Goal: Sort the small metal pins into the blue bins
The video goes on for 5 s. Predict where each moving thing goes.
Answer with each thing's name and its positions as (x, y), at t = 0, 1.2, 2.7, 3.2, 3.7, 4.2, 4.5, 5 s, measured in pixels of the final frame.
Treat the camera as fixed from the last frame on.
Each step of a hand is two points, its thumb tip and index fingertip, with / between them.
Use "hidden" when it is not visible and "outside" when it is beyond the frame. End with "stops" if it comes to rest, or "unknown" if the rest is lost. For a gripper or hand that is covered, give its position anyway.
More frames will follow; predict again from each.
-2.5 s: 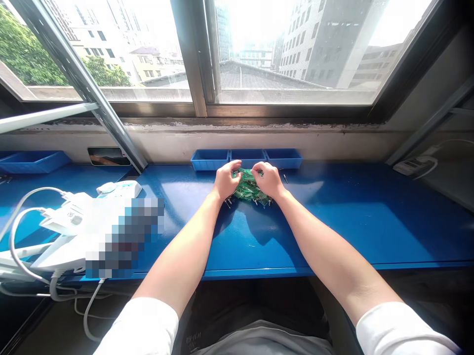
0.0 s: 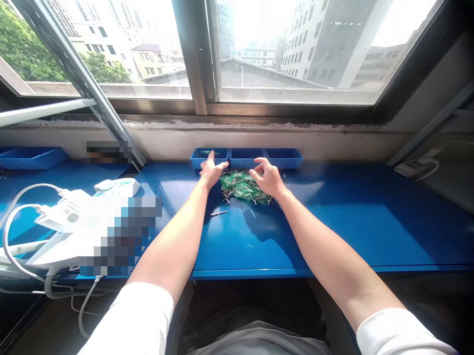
green circuit board: hidden (243, 177) (246, 163) (249, 163) (250, 163) (209, 150) hidden hidden
left hand: (228, 163)/(219, 150) (249, 178)/(247, 173) (241, 170)/(245, 170) (247, 168)/(244, 158) (247, 168)/(246, 164) (221, 151)/(214, 148) (223, 152)/(213, 150) (240, 169)/(239, 165)
right hand: (251, 171)/(253, 162) (251, 176)/(249, 177) (258, 173)/(251, 164) (251, 165)/(254, 172) (253, 162)/(257, 173) (251, 167)/(252, 174) (251, 169)/(251, 174) (248, 180)/(250, 174)

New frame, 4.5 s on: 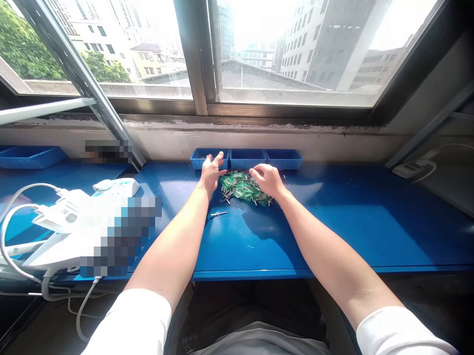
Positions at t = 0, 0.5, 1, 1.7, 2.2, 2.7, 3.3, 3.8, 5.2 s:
green circuit board: hidden hidden (246, 181) (252, 172) (247, 169) (246, 171) (249, 165) (235, 154) (205, 156)
left hand: (223, 152)/(213, 151) (240, 170)/(239, 165) (244, 174)/(243, 171) (254, 177)/(250, 170) (248, 174)/(246, 169) (241, 171)/(243, 170) (248, 171)/(244, 158) (237, 164)/(233, 154) (246, 178)/(247, 174)
right hand: (251, 170)/(251, 175) (248, 180)/(250, 175) (252, 181)/(255, 182) (257, 158)/(259, 166) (251, 169)/(250, 168) (252, 178)/(249, 168) (254, 163)/(257, 175) (259, 157)/(256, 168) (247, 182)/(246, 179)

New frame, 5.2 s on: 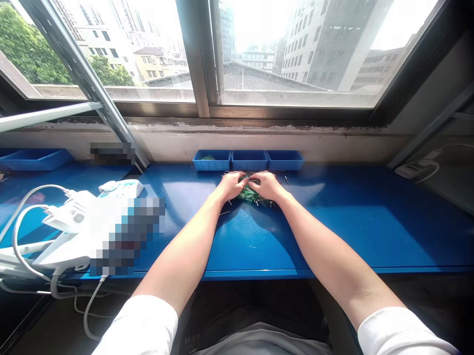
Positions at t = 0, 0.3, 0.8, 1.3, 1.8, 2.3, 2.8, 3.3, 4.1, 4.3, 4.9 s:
green circuit board: hidden (244, 179) (244, 179) (248, 169) (249, 169) (249, 170) (233, 158) (211, 155) hidden hidden hidden
left hand: (248, 179)/(249, 175) (241, 174)/(245, 169) (239, 179)/(246, 166) (249, 173)/(247, 166) (249, 172)/(246, 170) (244, 170)/(245, 169) (233, 165)/(232, 162) (229, 169)/(216, 156) (230, 172)/(223, 160) (235, 172)/(232, 162) (248, 172)/(249, 173)
right hand: (249, 183)/(247, 180) (245, 188)/(246, 180) (246, 186)/(245, 182) (256, 166)/(253, 172) (255, 167)/(253, 166) (252, 174)/(253, 168) (253, 175)/(252, 170) (251, 184)/(247, 178) (245, 187)/(245, 179) (246, 186)/(244, 183) (251, 172)/(249, 173)

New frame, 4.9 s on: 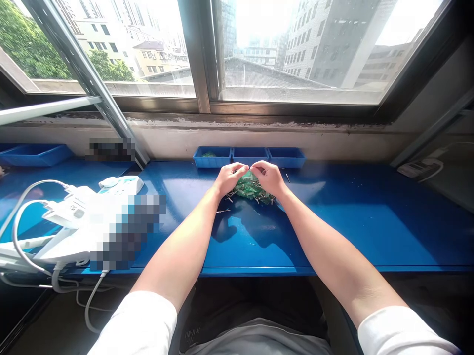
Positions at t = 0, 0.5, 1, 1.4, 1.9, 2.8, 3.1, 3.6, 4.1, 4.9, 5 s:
green circuit board: (249, 174) (250, 165) (248, 167) (249, 164) (242, 162) (214, 156) stops
green circuit board: hidden hidden hidden hidden hidden hidden hidden (247, 184) (247, 175) (249, 168) (249, 168)
left hand: (248, 170)/(250, 171) (251, 172)/(247, 162) (242, 170)/(247, 169) (246, 168)/(243, 156) (236, 162)/(237, 157) (228, 161)/(219, 152) (237, 169)/(236, 164) (242, 173)/(243, 169) (243, 165)/(243, 169) (244, 169)/(243, 164) (245, 169)/(243, 164)
right hand: (252, 169)/(250, 170) (254, 165)/(256, 162) (257, 171)/(253, 168) (252, 170)/(253, 161) (254, 165)/(256, 162) (250, 175)/(250, 171) (247, 182)/(247, 177) (244, 195)/(242, 183) (252, 170)/(250, 174) (252, 168)/(256, 167) (253, 168)/(256, 167)

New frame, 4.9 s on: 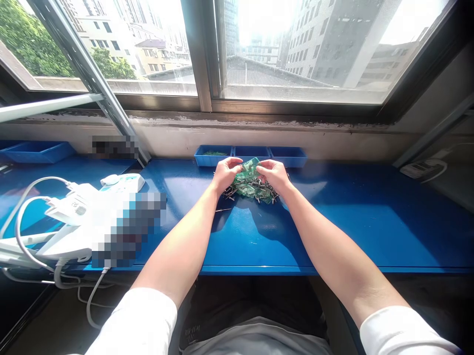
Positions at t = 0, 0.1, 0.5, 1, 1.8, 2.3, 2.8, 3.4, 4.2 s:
green circuit board: (250, 167) (250, 167) (252, 166) (250, 167) (253, 168) (226, 152) (215, 152) stops
left hand: (246, 167)/(244, 163) (246, 168)/(245, 163) (251, 173)/(248, 167) (245, 168)/(247, 168) (253, 174)/(254, 171) (227, 159)/(229, 155) (227, 162)/(216, 148) (224, 163)/(213, 153) (249, 175)/(250, 172)
right hand: (254, 167)/(257, 166) (254, 167)/(257, 166) (254, 173)/(254, 167) (260, 170)/(256, 168) (257, 165)/(257, 159) (257, 164)/(258, 160) (253, 172)/(253, 163) (251, 175)/(251, 164) (247, 185)/(245, 181)

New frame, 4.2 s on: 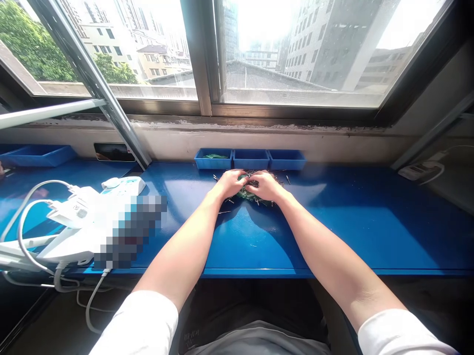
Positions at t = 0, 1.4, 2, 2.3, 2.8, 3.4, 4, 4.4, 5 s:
green circuit board: hidden (246, 173) (250, 172) (251, 165) (226, 153) (213, 156) stops
left hand: (248, 178)/(249, 174) (246, 168)/(247, 168) (250, 176)/(247, 171) (250, 172)/(245, 164) (229, 159)/(224, 153) (227, 168)/(213, 156) (237, 171)/(228, 157) (248, 178)/(248, 173) (247, 183)/(250, 177)
right hand: (246, 188)/(245, 183) (249, 174)/(247, 177) (253, 173)/(252, 172) (253, 170)/(253, 167) (255, 171)/(255, 166) (253, 177)/(251, 170) (249, 182)/(252, 175) (250, 184)/(251, 178) (250, 183)/(251, 181)

